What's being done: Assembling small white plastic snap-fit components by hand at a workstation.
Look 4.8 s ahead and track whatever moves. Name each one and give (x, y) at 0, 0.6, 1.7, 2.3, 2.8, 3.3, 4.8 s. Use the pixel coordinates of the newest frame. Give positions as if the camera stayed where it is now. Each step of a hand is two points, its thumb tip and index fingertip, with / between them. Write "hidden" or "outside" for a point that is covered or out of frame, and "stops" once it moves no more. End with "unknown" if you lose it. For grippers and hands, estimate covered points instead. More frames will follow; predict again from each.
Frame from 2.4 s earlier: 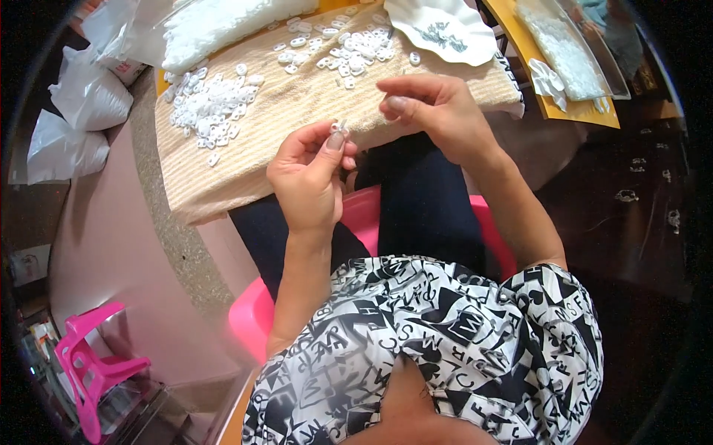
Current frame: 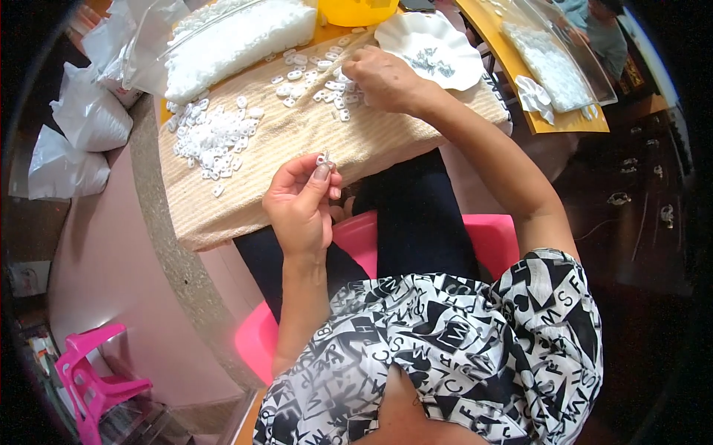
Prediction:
white plastic cord-lock insert with spring: (325, 160) (348, 168) (357, 177) (363, 180) stops
white oval cord-lock shell: hidden (380, 130) (374, 161) stops
left hand: (322, 167)/(318, 157) (343, 176)/(343, 161) (353, 183)/(350, 166) (359, 186)/(357, 171) stops
right hand: (363, 79)/(356, 75) (392, 121)/(376, 120) (385, 164)/(375, 150) (388, 168)/(376, 157) (385, 170)/(375, 159) (388, 167)/(378, 153) (387, 165)/(373, 157)

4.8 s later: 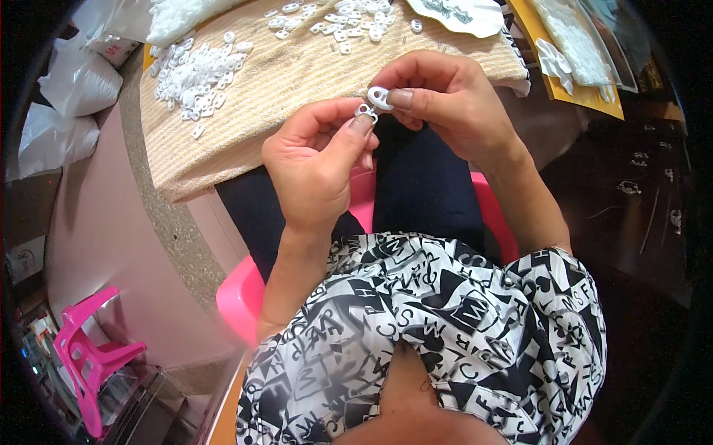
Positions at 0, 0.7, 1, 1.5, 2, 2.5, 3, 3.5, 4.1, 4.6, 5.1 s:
white plastic cord-lock insert with spring: (367, 112) (367, 110) (367, 116) (363, 114) (372, 128) (373, 135) (381, 96) (388, 61) hidden hidden hidden
white oval cord-lock shell: (380, 98) (378, 94) (379, 98) (370, 104) (374, 116) (373, 129) (381, 90) (390, 54) hidden hidden hidden
left hand: (362, 118)/(361, 104) (362, 116)/(361, 101) (361, 119)/(360, 106) (361, 120)/(357, 104) (373, 130)/(356, 95) (378, 140)/(370, 116) (377, 128)/(368, 108) (334, 112)/(315, 77) (283, 82)/(277, 70) (299, 65)/(293, 55) (319, 35)/(322, 29)
right hand: (396, 97)/(380, 88) (394, 93)/(377, 85) (395, 96)/(378, 84) (387, 104)/(370, 97) (388, 113)/(374, 108) (380, 121)/(375, 123) (375, 114)/(366, 117) (400, 49)/(390, 42) outside (464, 12)/(459, 10) (458, 1)/outside

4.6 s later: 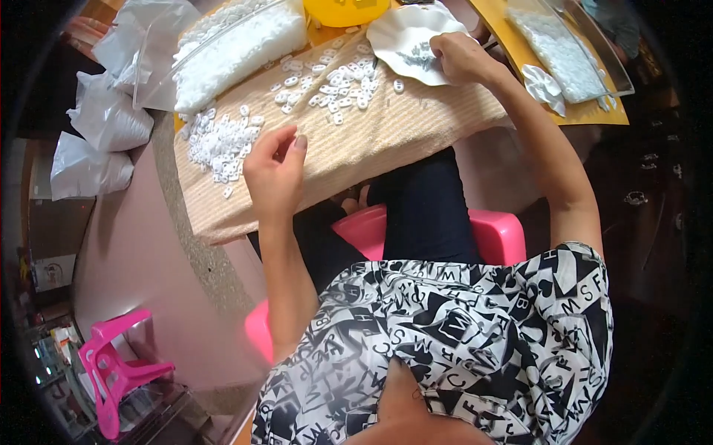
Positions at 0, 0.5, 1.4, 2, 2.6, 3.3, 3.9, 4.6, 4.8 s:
small white plastic cord-lock piece: hidden hidden (316, 120) (311, 152) (329, 157) (332, 162) (347, 174) stops
left hand: (302, 140)/(296, 131) (319, 104)/(321, 99) (317, 127)/(317, 119) (308, 155)/(305, 143) (324, 161)/(321, 149) (328, 167)/(324, 152) (339, 180)/(338, 164) (344, 179)/(342, 168) (346, 179)/(344, 169)
right hand: (446, 57)/(442, 55) (439, 47)/(439, 44) (409, 52)/(407, 51) (446, 45)/(435, 39) (412, 50)/(411, 44) (419, 34)/(421, 42) (355, 158)/(353, 162) (357, 166)/(358, 169) (358, 167)/(359, 169)

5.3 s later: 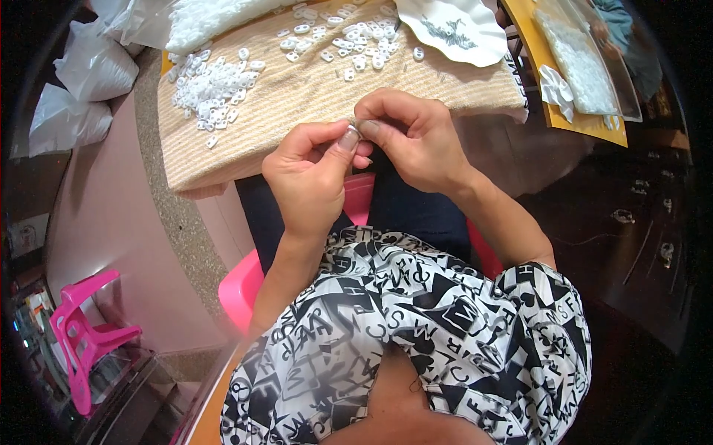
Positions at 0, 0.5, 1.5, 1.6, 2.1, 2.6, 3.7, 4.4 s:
white plastic cord-lock insert: hidden hidden (371, 112) (375, 115) (371, 118) (369, 120) (324, 106) (320, 111)
left hand: (351, 133)/(349, 125) (243, 73)/(244, 67) (365, 112)/(363, 99) (369, 119)/(366, 102) (365, 126)/(361, 108) (366, 126)/(361, 111) (319, 115)/(315, 101) (317, 122)/(313, 106)
right hand: (365, 125)/(360, 127) (402, 75)/(397, 80) (395, 89)/(389, 95) (395, 94)/(386, 100) (390, 107)/(382, 112) (389, 112)/(384, 115) (371, 42)/(359, 37) (374, 33)/(370, 33)

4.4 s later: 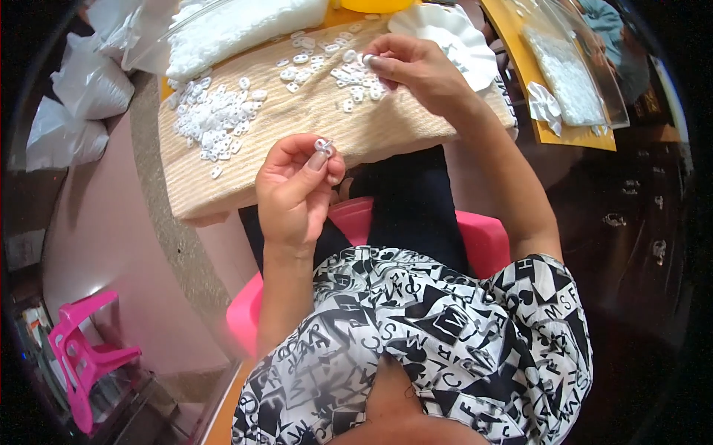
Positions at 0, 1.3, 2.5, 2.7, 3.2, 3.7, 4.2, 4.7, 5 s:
white plastic cord-lock insert: (324, 147) (363, 163) (366, 167) (368, 168) (372, 171) (384, 197) (382, 181) stops
white oval cord-lock shell: (369, 60) (393, 153) (380, 160) (376, 164) (380, 162) (391, 189) (390, 173) (383, 172) (383, 172)
left hand: (322, 157)/(317, 142) (358, 170)/(355, 152) (363, 174)/(361, 160) (364, 173)/(361, 162) (369, 175)/(365, 156) (385, 208)/(384, 179) (375, 192)/(379, 159) (375, 187)/(368, 176) (378, 189)/(369, 169)
right hand: (373, 65)/(368, 65) (402, 156)/(390, 138) (388, 162)/(379, 148) (387, 164)/(376, 152) (390, 160)/(382, 157) (398, 189)/(396, 181) (397, 178)/(393, 171) (397, 179)/(395, 169) (396, 177)/(389, 166)

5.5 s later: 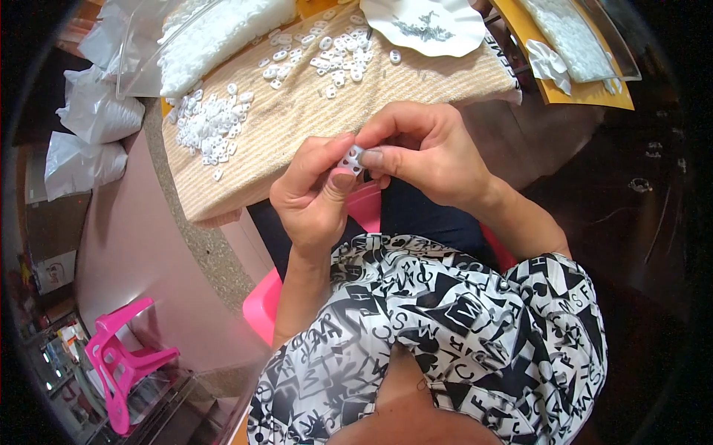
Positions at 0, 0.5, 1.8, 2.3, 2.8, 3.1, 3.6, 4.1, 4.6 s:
white plastic cord-lock insert: (351, 166) (362, 176) hidden hidden hidden hidden hidden hidden hidden
white oval cord-lock shell: (355, 156) (365, 170) hidden hidden hidden hidden hidden hidden hidden
white plastic cord-lock insert: hidden hidden hidden hidden hidden hidden (307, 85) (298, 121) (317, 128)
left hand: (350, 174)/(344, 141) (365, 186)/(354, 160) (332, 55)/(337, 45) (332, 65)/(334, 60) (317, 71)/(323, 60) (315, 73)/(317, 67) (307, 87)/(302, 85) (293, 125)/(290, 110) (312, 136)/(307, 117)
right hand: (367, 158)/(359, 150) (370, 171)/(368, 166) (442, 7)/outside (436, 16)/(428, 10) (440, 25)/(431, 17) (445, 20)/(443, 17) (440, 13)/(439, 13) (439, 4)/(432, 4) (341, 94)/(334, 99)

